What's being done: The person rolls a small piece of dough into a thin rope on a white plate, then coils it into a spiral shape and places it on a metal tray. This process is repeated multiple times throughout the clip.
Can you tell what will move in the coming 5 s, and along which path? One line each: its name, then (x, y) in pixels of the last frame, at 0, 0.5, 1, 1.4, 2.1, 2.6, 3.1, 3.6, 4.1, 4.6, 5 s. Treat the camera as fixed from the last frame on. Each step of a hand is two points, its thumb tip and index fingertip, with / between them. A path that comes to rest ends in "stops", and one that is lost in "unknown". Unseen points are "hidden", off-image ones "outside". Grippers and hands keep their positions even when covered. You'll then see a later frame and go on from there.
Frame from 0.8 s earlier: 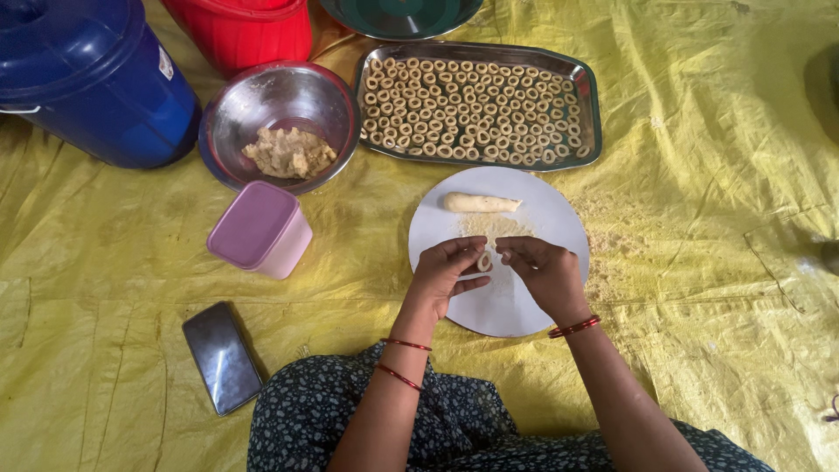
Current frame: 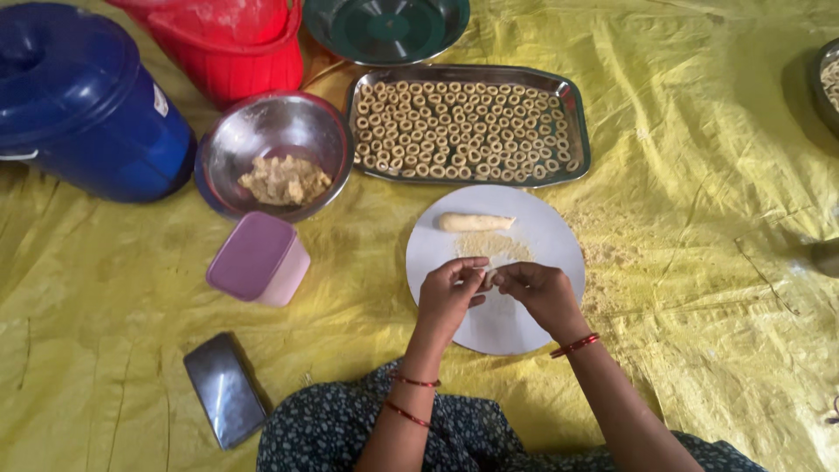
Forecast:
small dough ring: (489, 278) (575, 162) hidden hidden (575, 167) (575, 167) (575, 167) (575, 167) (575, 167) (575, 167) hidden
right hand: (501, 283)/(499, 275) (584, 161)/(586, 162) (570, 166)/(582, 164) (566, 171)/(588, 161) (515, 218)/(514, 200) (511, 239)/(510, 218) (509, 229)/(517, 221) (512, 227)/(506, 223) (510, 231)/(513, 231) (535, 225)/(533, 221) (493, 318)/(523, 277)

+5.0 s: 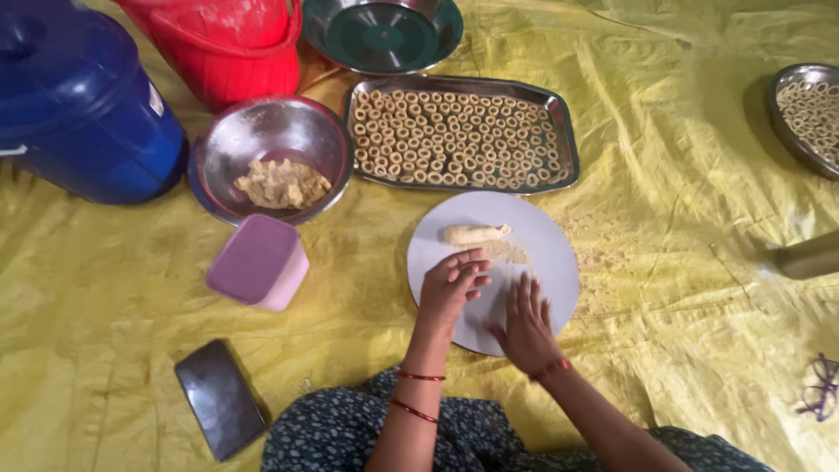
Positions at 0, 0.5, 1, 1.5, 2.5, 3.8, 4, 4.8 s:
small piece of dough: hidden hidden hidden hidden hidden (496, 298) (499, 298) (508, 280)
left hand: (475, 263)/(480, 251) (475, 268)/(481, 259) (474, 267)/(479, 258) (468, 265)/(472, 256) (464, 259)/(468, 253) (463, 251)/(470, 259) (471, 254)/(478, 258) (489, 296)/(488, 290)
right hand: (491, 315)/(518, 275) (488, 302)/(544, 263) (470, 319)/(514, 271) (463, 318)/(502, 272) (486, 288)/(544, 253) (531, 269)/(517, 257) (501, 293)/(481, 287) (522, 283)/(522, 276)

